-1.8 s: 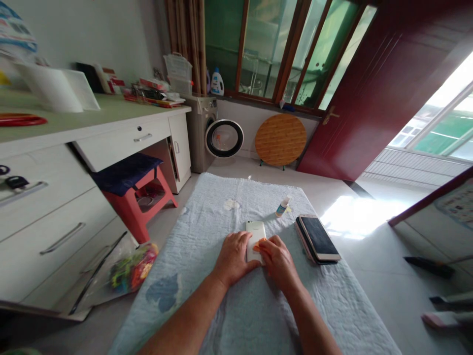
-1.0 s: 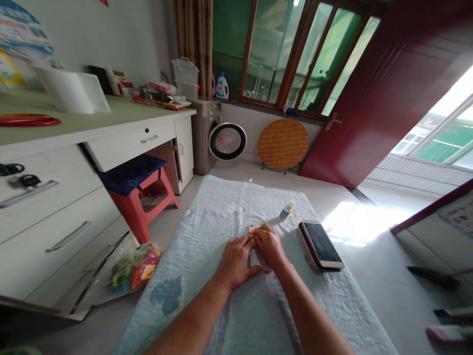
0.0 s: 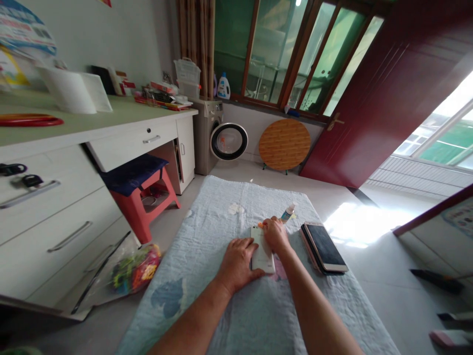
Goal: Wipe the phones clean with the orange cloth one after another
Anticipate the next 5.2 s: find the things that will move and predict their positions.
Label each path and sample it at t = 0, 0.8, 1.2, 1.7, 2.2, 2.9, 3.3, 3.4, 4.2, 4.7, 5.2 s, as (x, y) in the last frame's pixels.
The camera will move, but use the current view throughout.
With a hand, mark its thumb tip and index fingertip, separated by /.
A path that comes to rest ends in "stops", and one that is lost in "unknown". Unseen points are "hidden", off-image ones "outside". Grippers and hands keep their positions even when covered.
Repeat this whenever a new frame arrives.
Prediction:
orange cloth: (262, 225) (264, 225) (249, 227) (261, 224) (267, 239) (267, 227) (268, 233) (269, 239) (271, 262) (260, 229) (259, 243)
right hand: (266, 225)/(262, 227) (269, 226)/(265, 227) (252, 224)/(251, 227) (265, 224)/(263, 227) (270, 238)/(270, 244) (269, 228)/(268, 231) (270, 235)/(269, 240) (271, 240)/(270, 246) (273, 261)/(273, 270) (263, 229)/(261, 231) (261, 242)/(257, 246)

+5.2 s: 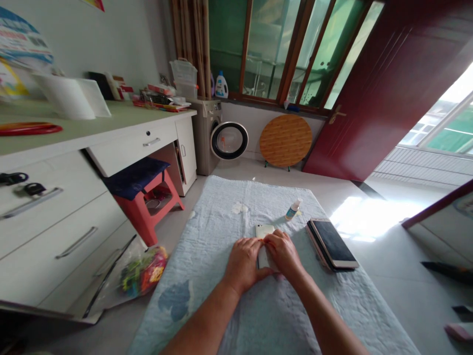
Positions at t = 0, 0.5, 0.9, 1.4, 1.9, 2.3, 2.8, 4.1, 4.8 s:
orange cloth: (265, 242) (262, 226) (266, 239) (253, 227) hidden hidden hidden (260, 258) (260, 229)
left hand: (275, 269)/(267, 245) (275, 273)/(265, 250) (276, 269)/(267, 245) (277, 272)/(263, 246) (268, 267)/(253, 225) (260, 260)/(250, 225) (270, 269)/(251, 224) (251, 250)/(259, 229) (259, 254)/(263, 235)
right hand: (266, 241)/(263, 245) (267, 226)/(262, 227) (267, 241)/(263, 244) (255, 224)/(252, 228) (253, 243)/(252, 245) (257, 261)/(257, 266) (253, 232)/(253, 237) (264, 257)/(257, 260) (265, 230)/(261, 231)

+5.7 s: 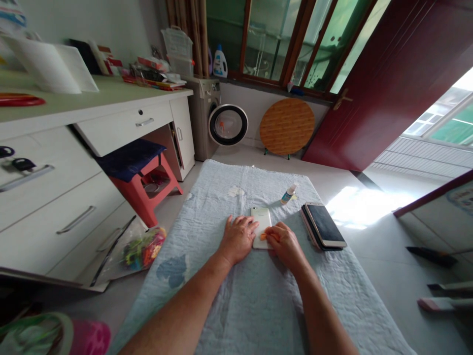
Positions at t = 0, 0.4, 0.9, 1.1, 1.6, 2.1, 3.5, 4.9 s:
orange cloth: (264, 236) (253, 245) (254, 250) (264, 250) (256, 248) (276, 251) (265, 240) (289, 232)
right hand: (270, 237)/(264, 238) (259, 244)/(255, 248) (258, 250)/(257, 250) (267, 250)/(267, 250) (259, 250)/(259, 250) (277, 250)/(277, 251) (270, 239)/(262, 240) (290, 231)/(288, 229)

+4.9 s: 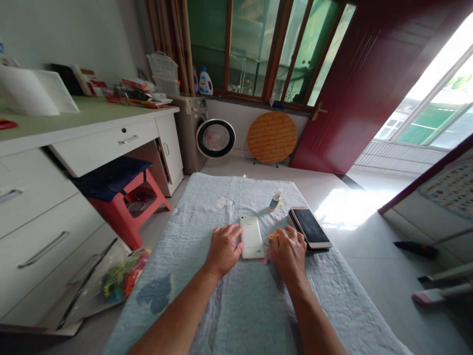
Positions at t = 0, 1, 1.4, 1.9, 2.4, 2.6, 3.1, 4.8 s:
orange cloth: (275, 238) (285, 246) stops
white smartphone: (252, 238) (250, 228) (239, 236) (242, 234) (260, 228) (280, 218) (313, 219) (307, 225)
left hand: (240, 242)/(245, 230) (246, 236)/(248, 233) (238, 230)/(230, 216) (235, 234)/(229, 213) (231, 225)/(231, 219) (237, 231)/(236, 222) (239, 236)/(240, 228) (300, 230)/(287, 218)
right hand: (277, 236)/(276, 235) (253, 240)/(257, 224) (239, 250)/(238, 232) (236, 253)/(249, 227) (261, 244)/(269, 220) (279, 233)/(288, 214) (312, 230)/(321, 214) (307, 219)/(308, 229)

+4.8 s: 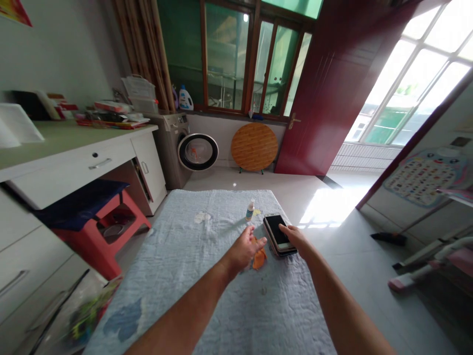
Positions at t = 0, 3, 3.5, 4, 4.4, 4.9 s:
white smartphone: (278, 231) hidden (176, 241) (172, 241) (176, 241) (176, 240)
stack of smartphones: (279, 239) hidden (160, 256) (151, 260) (158, 248) (158, 248)

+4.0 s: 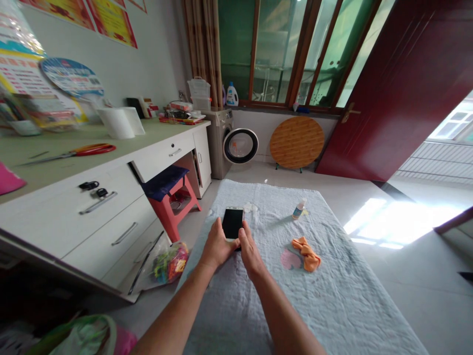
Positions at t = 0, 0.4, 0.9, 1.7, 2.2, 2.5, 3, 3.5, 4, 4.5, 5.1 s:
orange cloth: (307, 254) (307, 254) (307, 254) (299, 244) (297, 244) (295, 245) (276, 238) (267, 229) (281, 229) (268, 228) (280, 230)
white smartphone: (233, 224) (234, 224) (234, 224) (274, 243) (272, 243) (277, 246) (277, 247) (276, 248) (279, 246) stops
stack of smartphones: (233, 237) (238, 227) stops
right hand: (242, 229)/(241, 219) (248, 239)/(247, 230) (280, 254)/(276, 241) (301, 251)/(295, 240) (302, 252)/(301, 240) (300, 248)/(295, 245) (282, 237)/(275, 238) (272, 226)/(267, 229) (286, 228)/(279, 228) (271, 227)/(268, 230) (283, 229)/(278, 231)

